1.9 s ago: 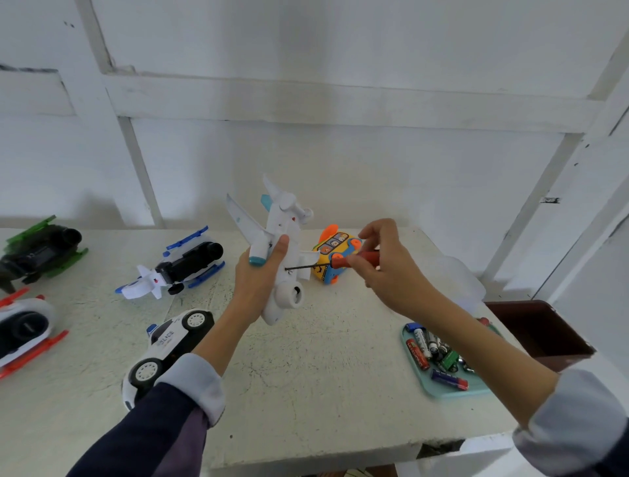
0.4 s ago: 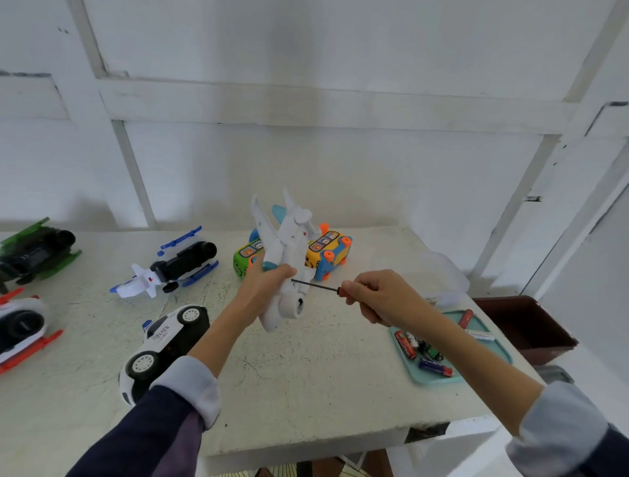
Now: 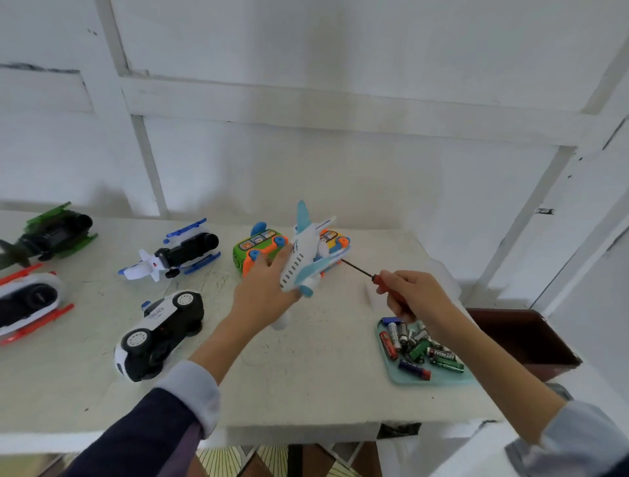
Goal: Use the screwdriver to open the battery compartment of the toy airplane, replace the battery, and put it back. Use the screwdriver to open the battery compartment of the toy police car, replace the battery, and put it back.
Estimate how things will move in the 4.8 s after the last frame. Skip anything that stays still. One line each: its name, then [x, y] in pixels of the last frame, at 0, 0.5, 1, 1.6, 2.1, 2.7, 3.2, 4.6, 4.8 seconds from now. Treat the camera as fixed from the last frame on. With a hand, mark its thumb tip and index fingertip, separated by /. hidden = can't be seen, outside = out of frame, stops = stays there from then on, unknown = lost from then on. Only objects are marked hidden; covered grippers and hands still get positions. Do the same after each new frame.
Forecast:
white and blue toy airplane: [303, 261] [310, 297] [307, 310] [271, 321] stops
red-handled screwdriver: [376, 279] [400, 302] [392, 323] [322, 301] [220, 289] [210, 286] [204, 296] [201, 297] [209, 295]
black and white toy police car: [160, 334] [160, 334] [160, 334] [160, 334] [161, 333] [152, 292] [149, 276] [159, 280] [159, 279]
black battery cover: hidden hidden hidden hidden hidden [174, 268] [170, 253] [188, 264] [188, 261]
left hand: [306, 282]/[288, 240] [304, 335]/[295, 290] [310, 352]/[296, 286] [221, 295]/[197, 266] [194, 317]/[181, 289] [161, 267]/[173, 260] [160, 252]/[171, 242] [183, 262]/[180, 237] [178, 259]/[176, 239]
right hand: [382, 269]/[379, 293] [403, 297]/[395, 314] [394, 318]/[391, 339] [324, 295]/[318, 313] [218, 286]/[218, 298] [214, 288]/[202, 283] [208, 297]/[196, 292] [198, 290]/[195, 278] [205, 290]/[204, 278]

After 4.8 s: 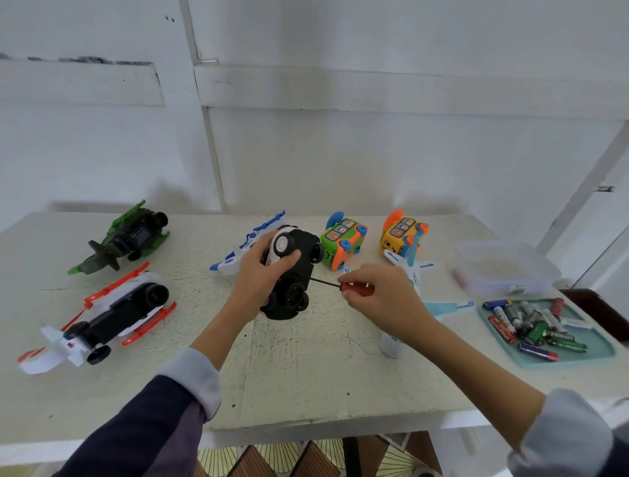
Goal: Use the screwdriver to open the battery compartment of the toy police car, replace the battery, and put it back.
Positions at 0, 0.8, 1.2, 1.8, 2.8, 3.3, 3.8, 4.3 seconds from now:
red-handled screwdriver: [344, 286] [344, 274] [347, 273] [346, 267] [353, 274] [353, 266] [353, 276] [356, 269]
black and white toy police car: [290, 272] [287, 263] [287, 258] [285, 258] [292, 258] stops
black battery cover: [305, 254] [299, 243] [299, 238] [297, 238] [306, 238] stops
left hand: [298, 251]/[288, 232] [292, 241]/[283, 219] [292, 237]/[283, 217] [290, 237]/[279, 216] [300, 235]/[288, 214] stops
right hand: [342, 282]/[333, 270] [343, 260]/[348, 288] [345, 262]/[352, 283] [342, 273]/[351, 266] [339, 282]/[346, 276] [353, 273]/[356, 251] [345, 278]/[358, 270] [344, 271]/[357, 271]

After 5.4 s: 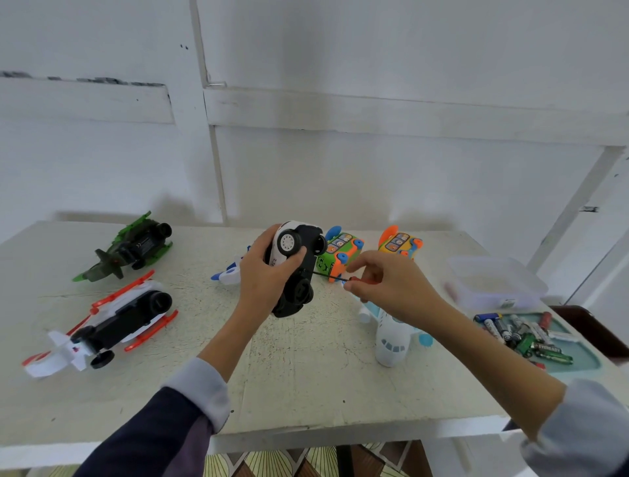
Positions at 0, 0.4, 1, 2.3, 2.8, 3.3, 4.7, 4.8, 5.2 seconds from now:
red-handled screwdriver: [350, 280] [348, 281] [355, 281] [338, 283] [343, 285] [356, 284] [319, 335] [316, 340] [339, 348]
black and white toy police car: [295, 269] [293, 269] [293, 268] [291, 266] [296, 267] [293, 271] [237, 301] [237, 301] [248, 280]
black battery cover: [309, 249] [306, 247] [304, 245] [292, 240] [294, 240] [292, 244] [290, 323] [291, 327] [285, 329]
white AA battery: hidden hidden hidden hidden hidden hidden [226, 277] [227, 277] [237, 256]
white AA battery: hidden hidden hidden hidden hidden hidden [236, 277] [236, 277] [247, 257]
white AA battery: hidden hidden hidden hidden hidden hidden [245, 279] [245, 278] [257, 258]
left hand: [302, 250]/[291, 226] [299, 248]/[289, 226] [296, 246]/[288, 227] [280, 235]/[292, 244] [290, 265]/[295, 250] [288, 264]/[293, 254] [233, 297]/[237, 280] [233, 297]/[236, 279] [244, 274]/[248, 264]
right hand: [343, 275]/[345, 268] [344, 272]/[340, 256] [346, 284]/[341, 265] [330, 286]/[330, 281] [338, 286]/[335, 281] [351, 291]/[348, 282] [308, 329]/[293, 311] [308, 335]/[292, 315] [329, 345]/[312, 319]

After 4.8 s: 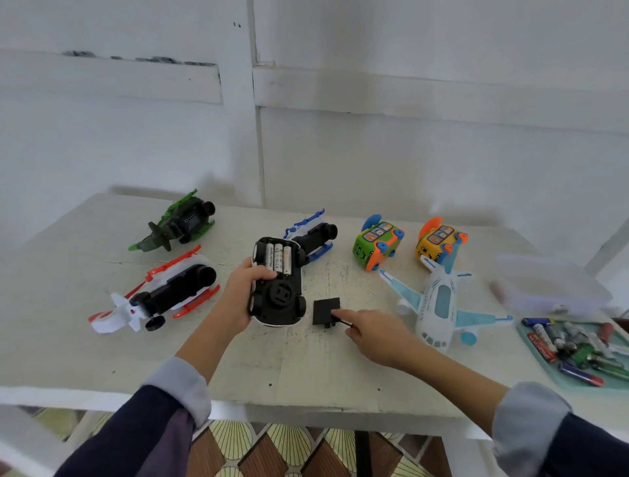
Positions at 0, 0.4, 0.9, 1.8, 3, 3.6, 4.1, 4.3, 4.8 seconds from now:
red-handled screwdriver: [353, 327] [377, 337] [507, 244] outside [628, 234] [625, 251] outside outside [620, 251]
black and white toy police car: [278, 281] [290, 262] [404, 237] [571, 237] [560, 241] [548, 252] [572, 250] [571, 251] [564, 250]
white AA battery: [269, 257] [280, 237] [405, 211] [584, 217] [571, 227] [578, 232] [584, 236] [583, 235] [590, 280]
white AA battery: [278, 258] [292, 239] [443, 210] outside outside outside outside outside outside
white AA battery: [287, 260] [299, 241] [422, 219] [592, 228] [580, 236] [587, 241] [593, 245] [592, 244] [593, 240]
left hand: [275, 277]/[278, 260] [287, 256]/[290, 246] [404, 210]/[412, 214] [589, 207]/[586, 207] [581, 218]/[582, 215] [588, 246]/[560, 230] [591, 227]/[595, 223] [592, 225]/[590, 224] [596, 234]/[584, 227]
right hand: [345, 321]/[329, 300] [367, 333]/[351, 306] [507, 243]/[494, 239] outside/[624, 217] outside [628, 245]/outside outside outside [622, 243]/[614, 253]

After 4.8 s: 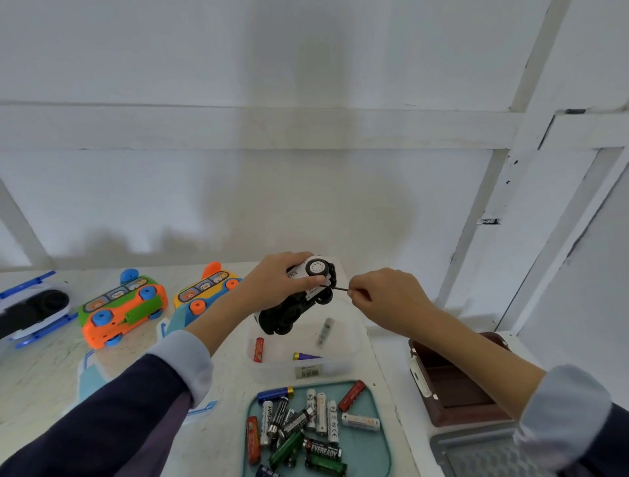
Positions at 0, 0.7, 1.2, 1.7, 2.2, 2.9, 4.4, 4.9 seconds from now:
red-handled screwdriver: [356, 291] [365, 268] [370, 280] [371, 292] [368, 280] [372, 288] [370, 298] [364, 304]
white AA battery: [317, 276] [312, 268] [312, 280] [313, 289] [276, 348] stops
white AA battery: [322, 282] [316, 276] [316, 287] [316, 284] [316, 281] [317, 294] hidden [326, 314]
left hand: [324, 275]/[324, 265] [306, 247]/[316, 250] [313, 266]/[320, 261] [310, 271]/[314, 262] [309, 259]/[318, 256] [324, 280]/[322, 266] [331, 293]/[325, 267] [330, 300]/[326, 269]
right hand: [353, 282]/[355, 293] [365, 261]/[367, 274] [371, 273]/[379, 287] [371, 284]/[375, 295] [368, 273]/[379, 288] [374, 279]/[380, 292] [371, 288]/[378, 303] [364, 294]/[372, 307]

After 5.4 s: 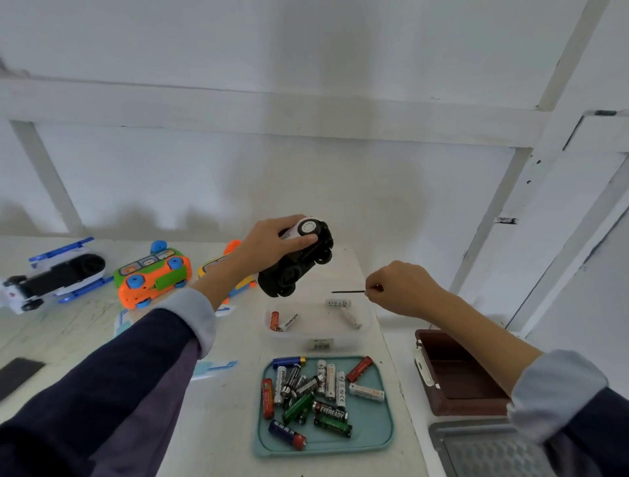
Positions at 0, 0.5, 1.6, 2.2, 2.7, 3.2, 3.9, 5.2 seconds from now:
red-handled screwdriver: [371, 291] [288, 336] [182, 444] stops
black and white toy police car: [295, 258] [205, 253] [160, 281] [214, 295] [229, 293] [251, 299] [257, 298] [266, 309]
green AA battery: [298, 407] [298, 407] [298, 407] [295, 407] [297, 300] [285, 266] [282, 269] [298, 276]
left hand: [314, 235]/[317, 226] [203, 213]/[222, 219] [142, 233]/[171, 244] [198, 250]/[231, 259] [226, 246]/[242, 260] [255, 254]/[263, 266] [256, 249]/[266, 263] [259, 266]/[279, 260]
right hand: [371, 283]/[379, 297] [301, 341]/[286, 332] [273, 376]/[264, 374] [297, 399]/[282, 395] [287, 303]/[290, 299] [291, 274]/[294, 274] [288, 284]/[281, 279] [275, 277]/[292, 264]

